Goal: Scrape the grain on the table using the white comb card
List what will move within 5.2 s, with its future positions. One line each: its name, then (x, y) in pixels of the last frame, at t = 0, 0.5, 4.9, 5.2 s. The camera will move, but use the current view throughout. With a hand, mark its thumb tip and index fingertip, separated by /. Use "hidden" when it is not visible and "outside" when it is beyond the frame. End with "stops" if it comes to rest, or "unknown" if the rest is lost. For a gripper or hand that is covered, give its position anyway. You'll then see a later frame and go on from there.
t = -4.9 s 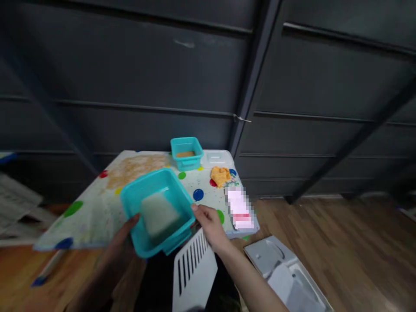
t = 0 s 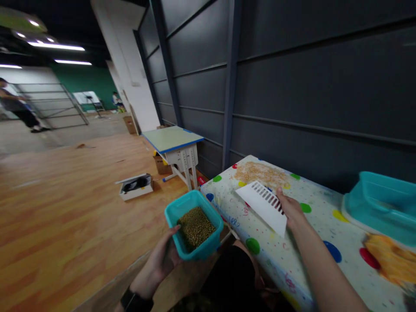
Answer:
white comb card: (263, 205) (265, 197) (285, 183) (283, 206)
teal container of green beans: (194, 225) (202, 245) (209, 252) (206, 252)
left hand: (183, 227)/(189, 225) (187, 246)/(194, 240) (195, 255)/(199, 248) (196, 255)/(198, 248)
right hand: (274, 188)/(274, 197) (272, 194)/(275, 192) (297, 185)/(296, 183) (297, 205)/(294, 202)

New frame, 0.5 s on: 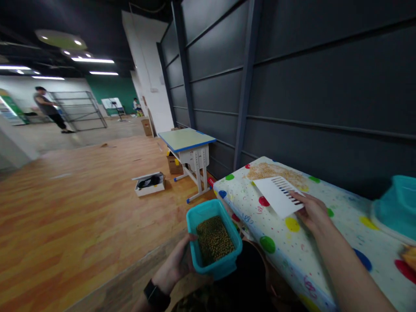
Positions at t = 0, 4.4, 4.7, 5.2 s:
white comb card: (280, 195) (301, 182) (299, 205) (287, 188)
teal container of green beans: (214, 238) (220, 247) (217, 246) (216, 250)
left hand: (199, 237)/(205, 234) (207, 247)/(210, 242) (208, 248)/(209, 242) (206, 243)/(205, 248)
right hand: (286, 193)/(290, 191) (315, 184)/(314, 183) (315, 204)/(311, 202) (297, 187)/(298, 187)

